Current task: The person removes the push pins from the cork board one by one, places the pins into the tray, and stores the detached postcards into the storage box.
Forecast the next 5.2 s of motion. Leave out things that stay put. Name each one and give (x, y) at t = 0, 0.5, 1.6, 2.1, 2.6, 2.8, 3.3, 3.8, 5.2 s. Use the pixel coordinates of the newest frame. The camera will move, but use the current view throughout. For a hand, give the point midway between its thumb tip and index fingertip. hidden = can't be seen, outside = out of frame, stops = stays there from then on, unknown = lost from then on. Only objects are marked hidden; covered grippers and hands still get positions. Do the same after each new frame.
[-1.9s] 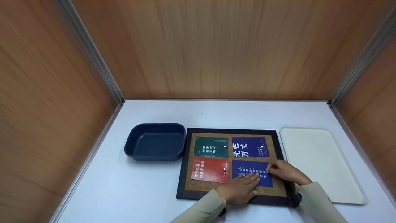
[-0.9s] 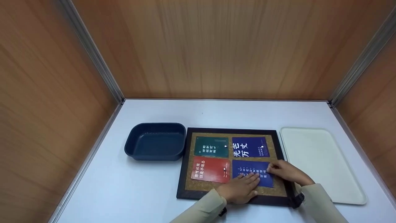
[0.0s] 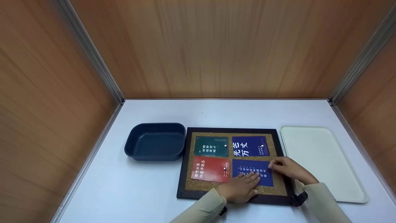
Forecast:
small metal push pin: (269, 167) (274, 163) (292, 157) (298, 157) (307, 157) (308, 157) (311, 157) stops
right hand: (266, 167) (271, 163) (290, 157) (297, 157) (306, 156) (307, 157) (310, 158) (312, 159) (312, 160)

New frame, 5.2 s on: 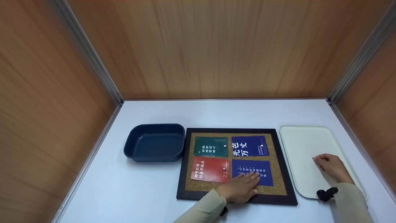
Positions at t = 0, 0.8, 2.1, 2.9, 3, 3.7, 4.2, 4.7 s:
right hand: (312, 160) (313, 159) (301, 151) (287, 151) (285, 152) (276, 157) stops

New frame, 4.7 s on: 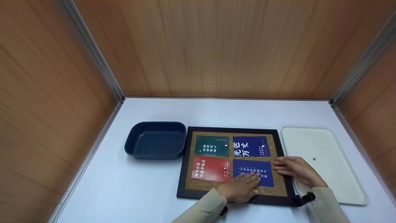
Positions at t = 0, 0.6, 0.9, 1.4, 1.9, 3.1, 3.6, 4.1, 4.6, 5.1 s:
right hand: (275, 159) (273, 158) (274, 158) (274, 158) (274, 158) (272, 159) (270, 161) (268, 164) (265, 169) (265, 170)

